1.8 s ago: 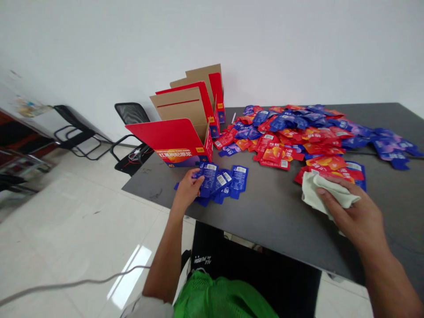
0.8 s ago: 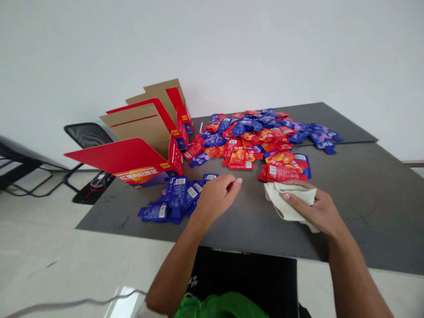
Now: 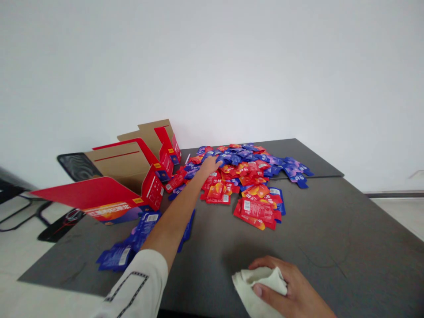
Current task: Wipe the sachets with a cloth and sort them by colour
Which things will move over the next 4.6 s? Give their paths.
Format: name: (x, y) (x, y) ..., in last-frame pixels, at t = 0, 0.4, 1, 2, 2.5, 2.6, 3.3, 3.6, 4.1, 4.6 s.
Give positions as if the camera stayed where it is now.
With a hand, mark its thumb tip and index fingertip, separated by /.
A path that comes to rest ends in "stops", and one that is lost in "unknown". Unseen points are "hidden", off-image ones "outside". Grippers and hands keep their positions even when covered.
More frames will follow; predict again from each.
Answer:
white cloth: (257, 288) (264, 279) (273, 268) (277, 254) (210, 253) (215, 237) (222, 220) (208, 256) (208, 267) (204, 267)
blue sachet: hidden hidden (219, 189) (210, 258) (209, 238) stops

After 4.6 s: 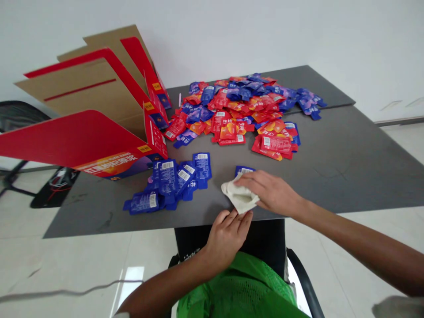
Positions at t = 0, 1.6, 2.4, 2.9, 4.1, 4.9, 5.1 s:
white cloth: (239, 194) hidden (307, 180) (240, 189) (235, 194) (235, 171) (235, 156)
blue sachet: (244, 171) (250, 181) (252, 183) (236, 185) stops
left hand: (246, 224)/(251, 214) (261, 195)/(238, 179) (237, 192)/(230, 177) (244, 225)/(248, 209) (246, 220)/(248, 209) stops

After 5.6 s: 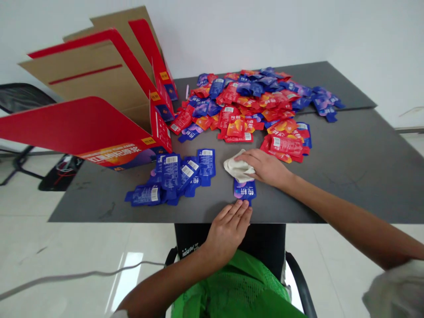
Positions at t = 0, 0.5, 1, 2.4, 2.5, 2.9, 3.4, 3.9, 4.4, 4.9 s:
white cloth: (238, 167) (282, 132) (296, 129) (298, 128) (299, 128) (298, 128) (301, 126) (314, 121) (324, 118) (310, 122)
blue sachet: (244, 188) (246, 178) (250, 172) (197, 154) stops
blue sachet: (191, 133) (191, 133) (191, 133) (191, 133) (191, 133) (195, 129) (204, 119) (215, 105) (292, 193) (279, 189)
left hand: (247, 222)/(251, 210) (260, 196)/(249, 177) (251, 184)/(245, 179) (200, 129)/(196, 133) (201, 127)/(196, 131) (201, 140)/(194, 129) (200, 133)/(197, 125) (211, 124)/(209, 125) (283, 187)/(271, 187) (269, 206)/(264, 186)
right hand: (245, 171)/(236, 160) (279, 134)/(285, 119) (293, 128)/(300, 113) (296, 128)/(299, 114) (296, 128)/(300, 114) (297, 128)/(300, 113) (302, 126)/(304, 112) (313, 121)/(317, 107) (323, 116)/(327, 105) (310, 121)/(314, 109)

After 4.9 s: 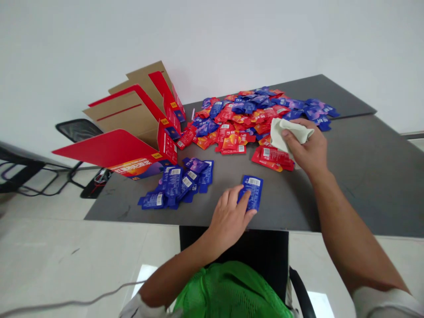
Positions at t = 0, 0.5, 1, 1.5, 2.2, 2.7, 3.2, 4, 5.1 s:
white cloth: (288, 134) (244, 192) (242, 202) (245, 194) (239, 206) (254, 166) (322, 192) (318, 191) (237, 192)
blue sachet: (250, 192) (238, 179) (238, 179) (238, 179) (238, 179) (238, 179) (250, 186) (248, 188) (238, 176)
left hand: (255, 212)/(251, 193) (247, 231)/(254, 220) (247, 231)/(253, 222) (247, 230)/(253, 222) (247, 230)/(253, 222) (251, 231)/(253, 221) (264, 198)/(247, 180) (241, 198)/(238, 181) (244, 230)/(244, 217)
right hand: (285, 133)/(291, 123) (253, 193)/(240, 183) (253, 203)/(240, 192) (252, 194)/(243, 180) (250, 205)/(237, 193) (260, 170)/(253, 156) (316, 194)/(327, 178) (313, 189)/(323, 180) (245, 193)/(234, 184)

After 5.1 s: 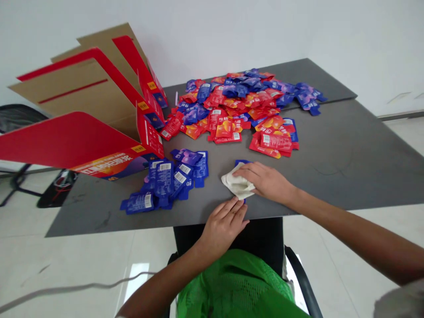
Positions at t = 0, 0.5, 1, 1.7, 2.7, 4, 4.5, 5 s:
white cloth: (237, 183) (236, 190) (255, 143) (276, 138) (276, 139) (302, 180) (298, 172) (311, 178)
blue sachet: (241, 164) (241, 164) (241, 164) (246, 164) (188, 148) hidden hidden hidden
left hand: (248, 221)/(247, 208) (248, 220)/(247, 208) (257, 209)/(248, 199) (244, 176)/(246, 179) (185, 162)/(185, 158) (256, 83)/(253, 76) (260, 81)/(256, 76) (259, 73)/(254, 68)
right hand: (246, 183)/(234, 174) (245, 189)/(233, 180) (257, 148)/(255, 131) (273, 138)/(276, 125) (274, 141)/(275, 127) (306, 180)/(278, 170) (305, 189)/(275, 181) (311, 176)/(283, 165)

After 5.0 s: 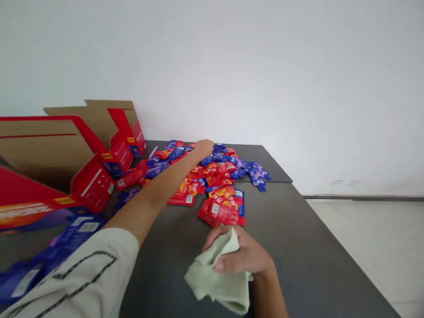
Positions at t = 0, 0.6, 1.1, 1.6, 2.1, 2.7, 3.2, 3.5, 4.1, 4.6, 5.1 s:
white cloth: (220, 276) (247, 255) (238, 250) (232, 250) (214, 228) (168, 272) (158, 284) (176, 227) (178, 225) (176, 234) (222, 254)
blue sachet: (217, 148) (187, 250) (168, 264) (170, 267) (169, 270) (166, 273) (166, 273) (166, 273) (166, 273) (166, 273) (174, 271)
left hand: (217, 151)/(214, 146) (184, 241)/(188, 241) (162, 257)/(168, 237) (164, 257)/(173, 244) outside/(176, 303) outside outside outside outside outside (180, 249)/(174, 234)
right hand: (215, 275)/(203, 251) (244, 243)/(231, 237) (232, 233)/(228, 237) (225, 236)/(221, 231) (209, 217)/(213, 211) (174, 269)/(163, 257) (168, 281)/(155, 269) (182, 233)/(175, 221) (184, 230)/(177, 216) (183, 242)/(175, 228) (220, 253)/(225, 237)

